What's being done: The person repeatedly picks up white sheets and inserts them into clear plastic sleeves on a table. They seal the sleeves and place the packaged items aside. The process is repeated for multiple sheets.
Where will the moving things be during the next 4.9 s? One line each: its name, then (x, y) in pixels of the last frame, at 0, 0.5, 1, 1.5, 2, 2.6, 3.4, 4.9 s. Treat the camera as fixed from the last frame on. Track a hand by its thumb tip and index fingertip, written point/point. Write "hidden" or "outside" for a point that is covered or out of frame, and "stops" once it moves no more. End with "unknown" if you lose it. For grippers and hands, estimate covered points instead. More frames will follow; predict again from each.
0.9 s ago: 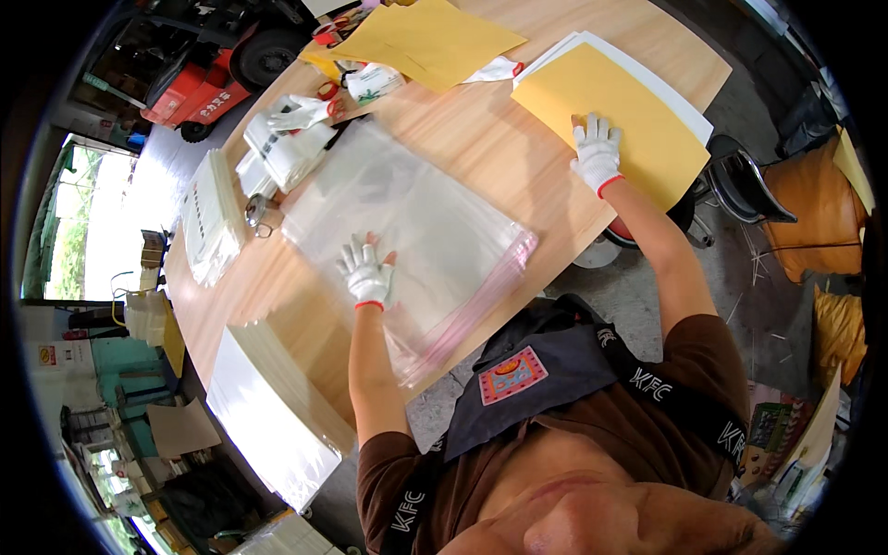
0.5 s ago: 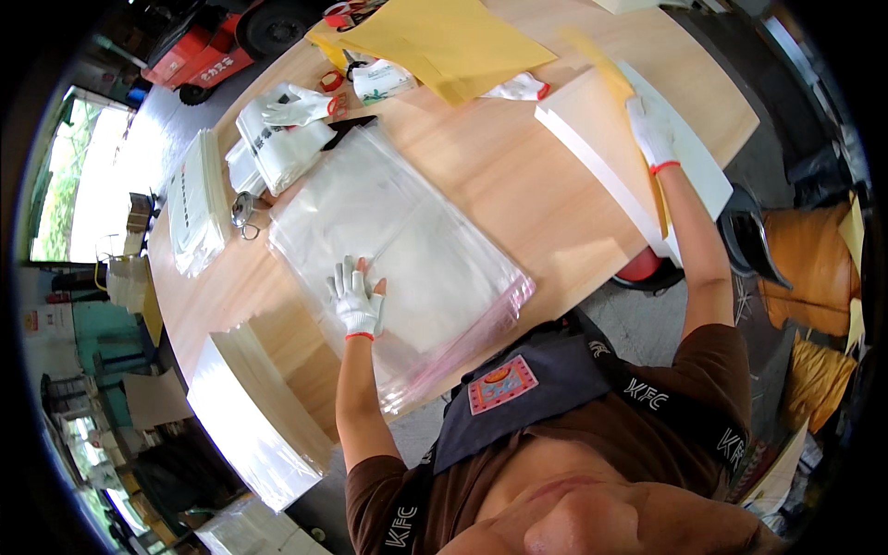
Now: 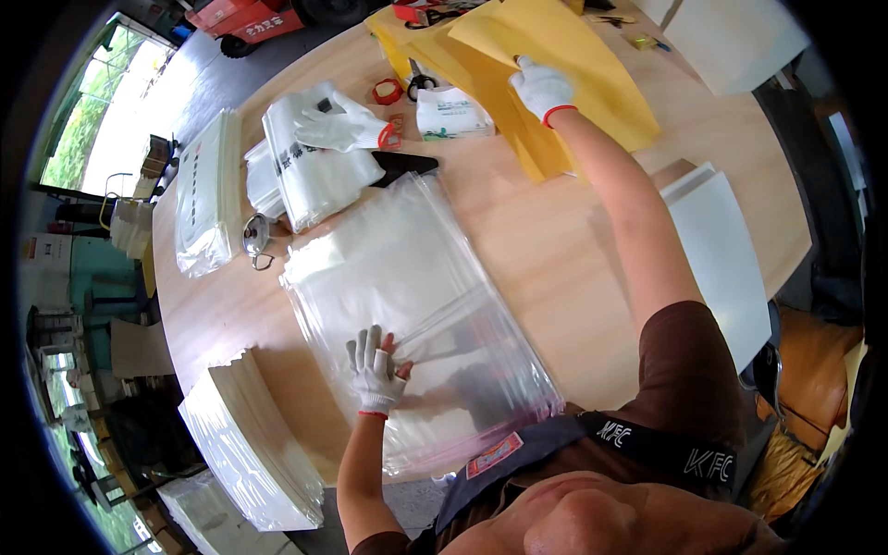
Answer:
yellow paper sheet: (565, 67) (579, 118) stops
white sheet: (717, 264) (717, 264) (717, 264) (693, 226) (662, 343) (646, 348) (574, 391) (558, 367)
clear plastic sleeve with pink strip: (413, 319) (413, 319) (413, 319) (413, 319) (413, 319) (413, 319) (420, 324) (406, 363)
left hand: (407, 363)/(389, 340) (404, 355)/(389, 330) (391, 334)/(379, 308) (530, 405)/(536, 382) (638, 399)/(646, 394) (641, 428)/(643, 421) (445, 442)/(442, 433) (417, 469)/(420, 467)
right hand: (518, 75)/(525, 61) (579, 271)/(575, 247) (717, 381)/(715, 375) (707, 361)/(692, 366) (670, 470)/(657, 481) (715, 360)/(715, 349) (616, 431)/(624, 405) (597, 406)/(609, 388)

